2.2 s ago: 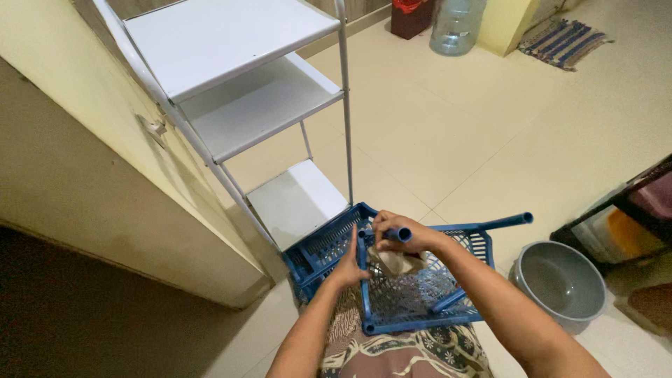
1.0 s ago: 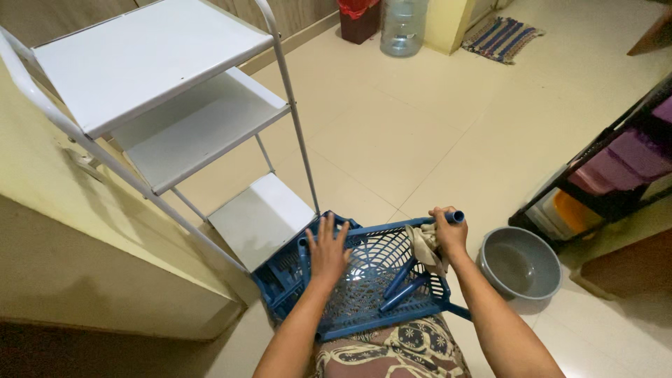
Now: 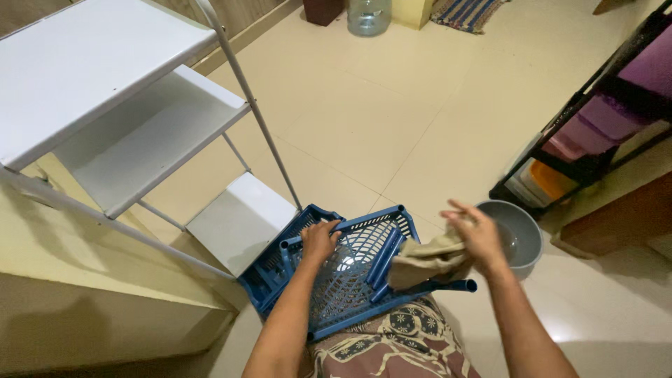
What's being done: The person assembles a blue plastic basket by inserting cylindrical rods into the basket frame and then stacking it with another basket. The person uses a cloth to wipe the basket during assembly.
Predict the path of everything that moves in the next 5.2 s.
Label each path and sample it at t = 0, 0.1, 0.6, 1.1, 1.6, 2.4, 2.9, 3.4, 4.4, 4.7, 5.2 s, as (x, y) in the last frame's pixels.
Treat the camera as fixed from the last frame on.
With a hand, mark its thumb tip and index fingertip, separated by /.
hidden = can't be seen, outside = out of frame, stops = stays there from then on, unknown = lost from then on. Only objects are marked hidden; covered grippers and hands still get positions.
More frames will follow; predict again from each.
blue plastic lattice basket: (352, 271) (355, 271) (358, 269) (360, 266) (355, 268) (354, 265) (345, 266) (318, 279) (321, 281) (314, 287) (314, 287)
beige cloth: (428, 260) (467, 250) (462, 320) (447, 296) (455, 274) (431, 293) (421, 293) (395, 296) (415, 272) (429, 246) (321, 207)
blue plastic rod: (380, 257) (380, 257) (380, 257) (380, 257) (380, 257) (380, 257) (375, 238) (359, 246) (332, 278) (329, 261) hidden
blue plastic rod: (455, 285) (455, 285) (456, 276) (449, 273) (464, 232) (407, 246) (397, 245) (375, 244) (358, 264) stops
left hand: (340, 234)/(338, 222) (339, 234)/(338, 222) (343, 236)/(340, 221) (390, 310)/(402, 292) (392, 298)/(390, 276) (393, 285)/(368, 249) (380, 267)/(366, 246) (382, 255)/(364, 253) (352, 272)/(341, 268) (342, 251)/(335, 247) (315, 214)/(334, 210)
right hand: (454, 220)/(453, 207) (501, 216)/(501, 207) (436, 274)/(445, 276) (438, 286)/(438, 278) (452, 236)/(458, 230) (423, 269)/(422, 259) (414, 268)/(412, 255) (388, 273)/(386, 260) (401, 248)/(402, 239) (431, 191)/(417, 190) (326, 252)/(314, 229)

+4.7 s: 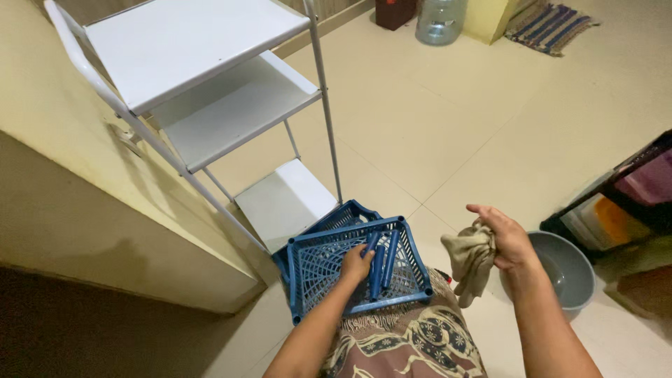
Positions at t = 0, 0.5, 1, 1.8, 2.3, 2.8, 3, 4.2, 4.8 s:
beige cloth: (469, 258) (372, 200) (386, 204) (365, 222) (355, 205) (340, 244) (360, 257) (401, 223) (433, 250)
blue plastic rod: (369, 252) hidden hidden (344, 196) (341, 201) (299, 189) (261, 131) (226, 124) (226, 124)
left hand: (377, 249)/(370, 243) (360, 206)/(379, 206) (390, 225)/(396, 222) (344, 198)/(343, 185) (337, 207)/(347, 187) (280, 176)/(298, 165) (265, 141)/(243, 107) (359, 205)/(351, 180) (382, 227)/(383, 232)
right hand: (481, 204)/(466, 202) (368, 242)/(361, 219) (389, 194)/(390, 195) (367, 233)/(366, 217) (348, 219)/(354, 189) (340, 246)/(332, 225) (359, 247)/(354, 227) (433, 201)/(420, 187) (452, 224)/(447, 218)

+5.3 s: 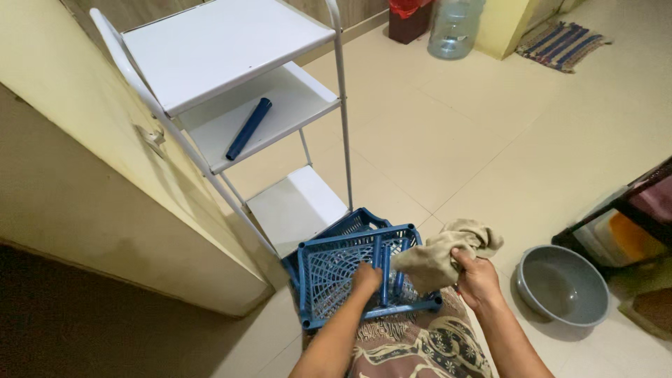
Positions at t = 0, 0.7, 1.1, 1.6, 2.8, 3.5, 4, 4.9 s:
beige cloth: (445, 255) (430, 219) (398, 253) (433, 220) (392, 249) (432, 232) (446, 232) (449, 258)
blue plastic rod: (376, 257) (416, 256) (410, 236) (409, 245) (359, 229) (288, 89) (288, 94) (296, 111)
blue plastic rod: (385, 273) (385, 273) (385, 273) (385, 273) (385, 273) (385, 273) (385, 273) (368, 256)
left hand: (379, 265)/(367, 265) (414, 263)/(417, 249) (391, 251)/(401, 245) (397, 248)/(403, 234) (346, 217)/(379, 206) (299, 104)/(300, 101) (305, 118)/(295, 91) (376, 266)/(365, 265)
right hand: (459, 252)/(455, 248) (426, 209)/(435, 211) (395, 261)/(402, 248) (443, 208)/(431, 207) (383, 234)/(377, 235) (440, 213)/(431, 215) (458, 210)/(445, 212) (459, 236)/(449, 238)

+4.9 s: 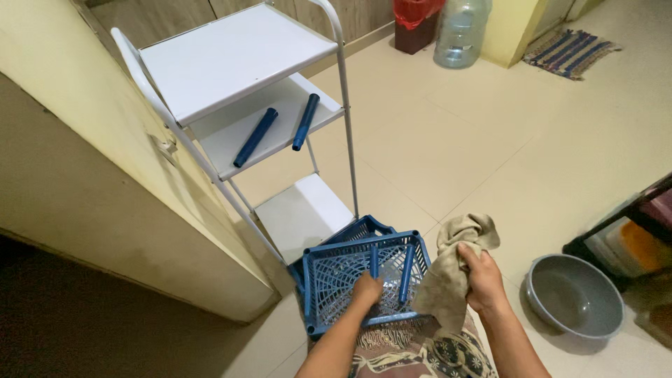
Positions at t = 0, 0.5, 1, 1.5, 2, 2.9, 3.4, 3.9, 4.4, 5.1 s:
beige cloth: (455, 268) (399, 258) (439, 217) (435, 255) (413, 274) (386, 278) (423, 255) (456, 269) (498, 278) (474, 267)
blue plastic rod: (374, 265) (413, 240) (408, 252) (406, 238) (388, 220) (333, 175) (275, 114) (288, 134) stops
blue plastic rod: (406, 274) (406, 274) (406, 274) (406, 274) (406, 274) (406, 274) (406, 274) (406, 274) (406, 274) (427, 269)
left hand: (382, 275)/(371, 274) (398, 252)/(411, 243) (399, 252)/(409, 242) (394, 242)/(406, 233) (377, 229)/(388, 220) (331, 185)/(333, 171) (277, 129)/(275, 117) (294, 165)/(292, 148) (406, 290)/(394, 281) (404, 275)/(415, 270)
right hand: (465, 246)/(454, 247) (402, 269)/(410, 255) (435, 223)/(439, 215) (447, 233)/(444, 229) (409, 250)/(407, 237) (387, 276)/(384, 278) (426, 248)/(415, 250) (470, 245)/(455, 245) (518, 254)/(505, 249) (470, 265)/(476, 254)

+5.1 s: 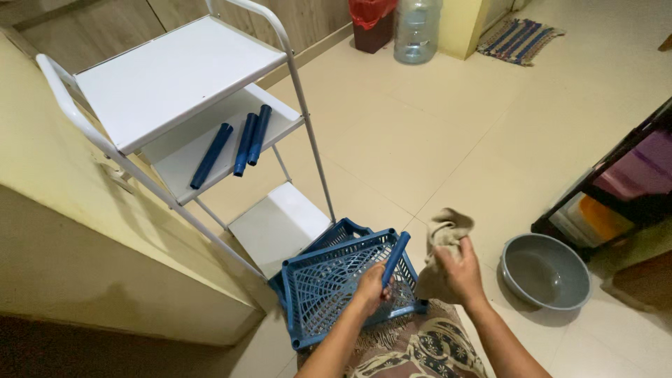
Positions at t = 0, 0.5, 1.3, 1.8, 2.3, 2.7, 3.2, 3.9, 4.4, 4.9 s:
blue plastic lattice basket: (350, 288) (350, 288) (350, 288) (350, 288) (350, 288) (350, 288) (350, 288) (354, 278) (399, 255) (424, 261)
beige cloth: (443, 250) (426, 227) (414, 219) (380, 253) (376, 272) (393, 275) (434, 263) (420, 268) (363, 248) (408, 255)
blue plastic rod: (394, 260) (399, 254) (392, 249) (358, 246) (250, 176) (221, 136) (224, 155) stops
left hand: (381, 267)/(391, 260) (394, 273)/(397, 258) (386, 257)/(390, 239) (352, 260)/(343, 234) (268, 198)/(238, 174) (228, 154)/(218, 138) (263, 223)/(265, 212) (306, 298)/(292, 283) (343, 288)/(334, 272) (377, 274)/(368, 251)
right hand: (439, 249)/(444, 238) (429, 214)/(433, 203) (420, 209)/(414, 204) (375, 253)/(369, 253) (372, 266)/(372, 262) (395, 252)/(391, 252) (447, 231)/(437, 232) (415, 243)/(415, 235) (378, 258)/(376, 245) (393, 253)/(396, 244)

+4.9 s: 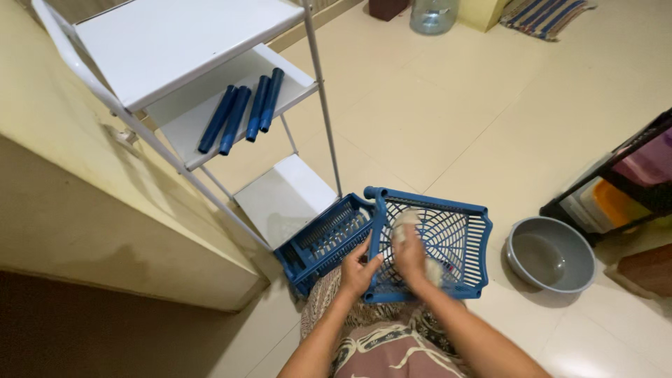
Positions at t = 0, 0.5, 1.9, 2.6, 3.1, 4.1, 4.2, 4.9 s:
blue plastic lattice basket: (428, 246) (413, 263) (403, 235) (412, 256) (407, 261) (409, 256) (414, 257) (389, 251)
beige cloth: (412, 239) (445, 261) (374, 264) (388, 274) (445, 274) (441, 264) (424, 251) (441, 256)
left hand: (380, 257)/(372, 233) (355, 268)/(354, 250) (346, 241)/(347, 226) (354, 255)/(357, 244) (348, 262)/(350, 249) (354, 259)/(358, 248) (357, 258)/(361, 247) (329, 257)/(331, 243)
right hand: (396, 236)/(399, 227) (447, 239)/(455, 231) (377, 280)/(366, 272) (382, 252)/(377, 240) (444, 281)/(447, 280) (437, 227)/(440, 231) (407, 225)/(411, 228) (453, 235)/(452, 226)

